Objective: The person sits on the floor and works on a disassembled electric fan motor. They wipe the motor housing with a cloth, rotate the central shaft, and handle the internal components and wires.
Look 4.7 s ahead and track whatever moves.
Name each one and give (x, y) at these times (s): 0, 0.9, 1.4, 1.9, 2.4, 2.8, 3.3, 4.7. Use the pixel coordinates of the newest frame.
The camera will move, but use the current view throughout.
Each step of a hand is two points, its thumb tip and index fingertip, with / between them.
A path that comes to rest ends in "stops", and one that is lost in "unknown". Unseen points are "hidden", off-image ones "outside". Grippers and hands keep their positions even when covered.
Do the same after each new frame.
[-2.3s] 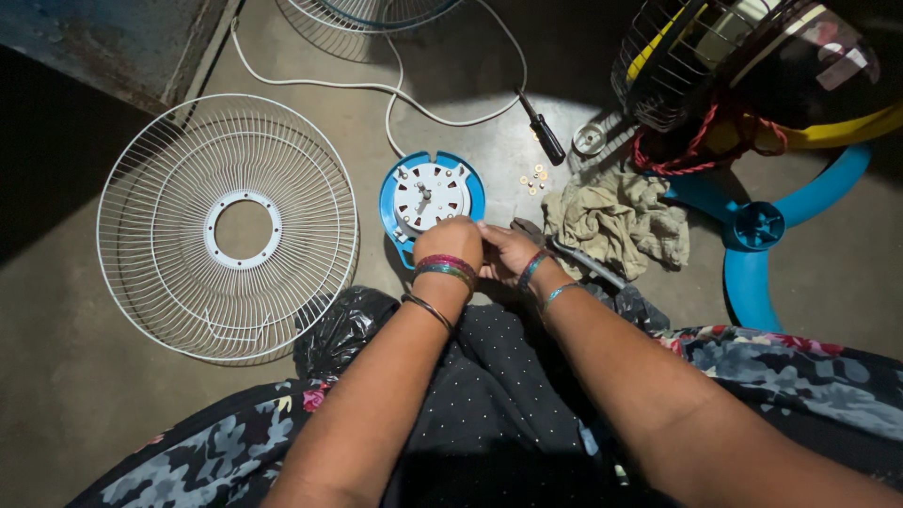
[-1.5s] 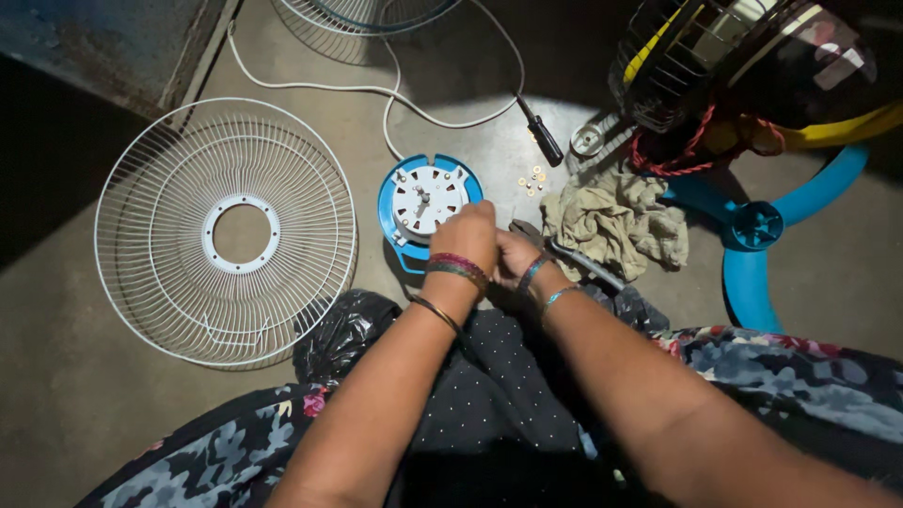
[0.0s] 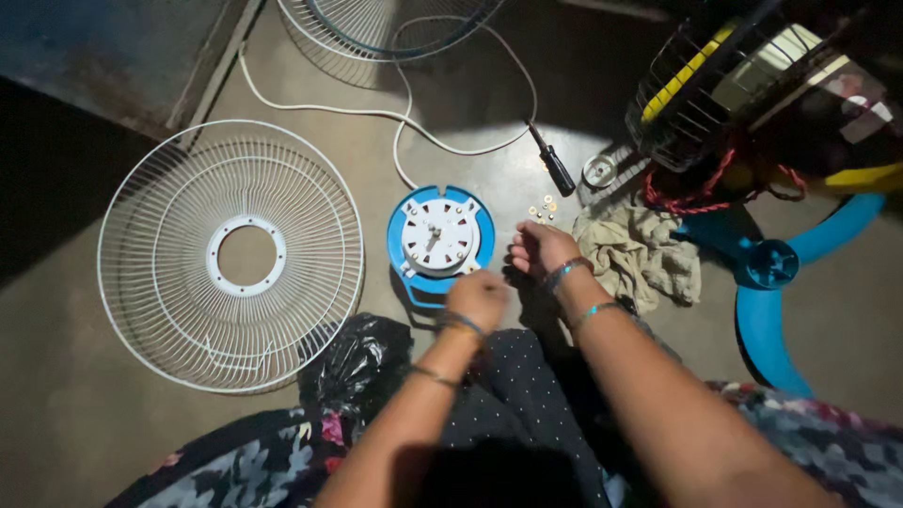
white fan motor: (439, 236) (460, 225) (455, 222) (460, 231) (457, 239) (457, 234) (457, 233) (449, 222)
blue motor housing: (440, 241) (459, 234) (456, 232) (459, 240) (457, 246) (457, 241) (457, 242) (449, 231)
left hand: (503, 285)/(501, 285) (430, 247)/(427, 253) (416, 232)/(403, 234) (417, 221)/(424, 227) (414, 240)/(407, 229) (428, 252)/(424, 253) (430, 257)/(430, 258) (441, 243)/(442, 239)
right hand: (529, 224)/(520, 229) (491, 257)/(503, 253) (498, 237)/(512, 232) (498, 241)/(501, 238) (504, 238)/(523, 219) (484, 269)/(500, 258) (539, 222)/(540, 227) (485, 240)/(495, 244)

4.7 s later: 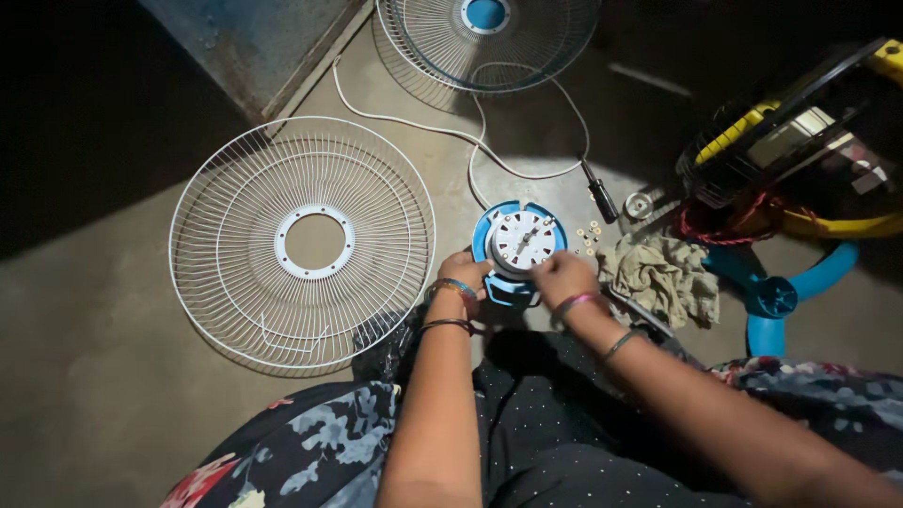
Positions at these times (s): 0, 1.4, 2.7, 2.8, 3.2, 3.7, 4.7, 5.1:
white fan motor: (521, 241) (521, 242) (522, 247) stops
left hand: (492, 262)/(492, 259) (485, 268)/(489, 254) (522, 313)/(526, 315) (526, 316)/(529, 316) (492, 313)/(502, 316) (493, 232)/(488, 228) (477, 249)/(483, 260) (482, 274)/(489, 257)
right hand: (542, 263)/(549, 268) (489, 264)/(489, 261) (537, 329)/(539, 318) (536, 328)/(537, 326) (554, 306)/(560, 300) (573, 290)/(565, 289) (471, 298)/(491, 261) (483, 302)/(489, 256)

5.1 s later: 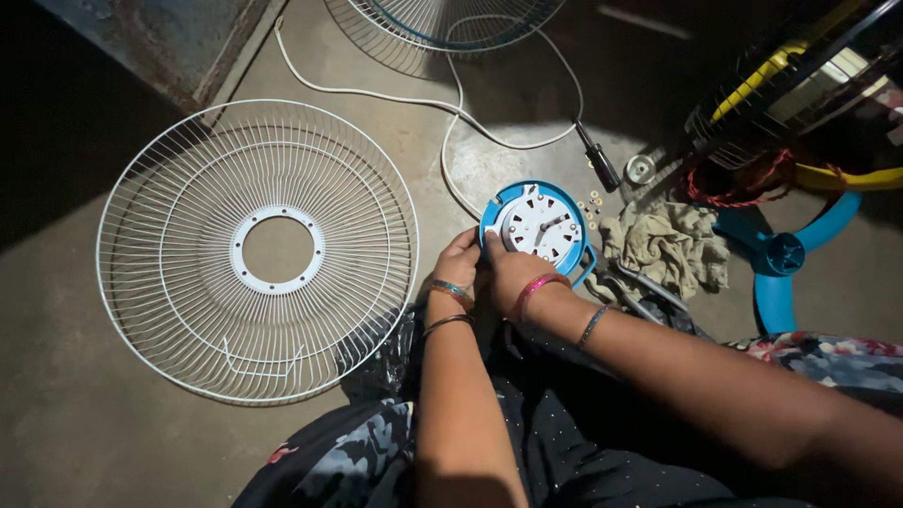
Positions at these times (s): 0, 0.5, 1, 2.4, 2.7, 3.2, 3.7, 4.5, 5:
white fan motor: (539, 229) (561, 220) (563, 222) (548, 232) (542, 243) (542, 246) (542, 235) stops
left hand: (481, 244)/(486, 226) (453, 214)/(454, 205) (583, 203)/(579, 205) (487, 202)/(483, 220) (501, 209)/(497, 211) (505, 209)/(508, 209) (499, 217)/(507, 207) (493, 205)/(502, 211) (489, 204)/(489, 219)
right hand: (494, 280)/(493, 228) (504, 264)/(507, 238) (590, 201)/(593, 203) (573, 190)/(570, 181) (541, 194)/(538, 183) (516, 206)/(516, 187) (501, 209)/(508, 204) (504, 207)/(510, 202) (568, 205)/(570, 208)

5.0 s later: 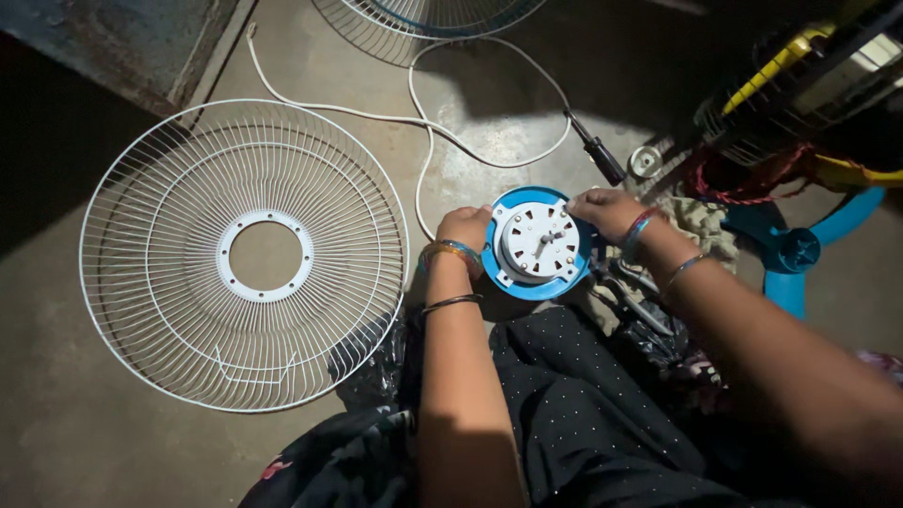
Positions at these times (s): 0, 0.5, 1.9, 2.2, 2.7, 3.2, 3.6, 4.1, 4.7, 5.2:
white fan motor: (539, 241) (536, 241) (554, 218) (586, 202) (577, 209) (490, 230) (476, 240) (471, 242) (477, 232) (481, 234)
beige cloth rag: (691, 233) (691, 233) (691, 233) (691, 233) (691, 233) (691, 233) (691, 233) (662, 234) (726, 261) (774, 246)
left hand: (489, 207)/(490, 222) (480, 214)/(477, 217) (566, 176)/(513, 183) (602, 160)/(537, 168) (622, 200)/(568, 182) (448, 206)/(469, 198) (443, 213)/(475, 199) (442, 215)/(471, 199) (446, 208)/(480, 192) (441, 209)/(477, 193)
right hand: (571, 206)/(573, 207) (563, 218)/(568, 220) (566, 197)/(567, 224) (611, 165)/(603, 215) (617, 161)/(597, 204) (616, 173)/(591, 191) (651, 219)/(670, 224) (665, 289)/(674, 275) (766, 275)/(762, 269) (847, 273)/(880, 253)

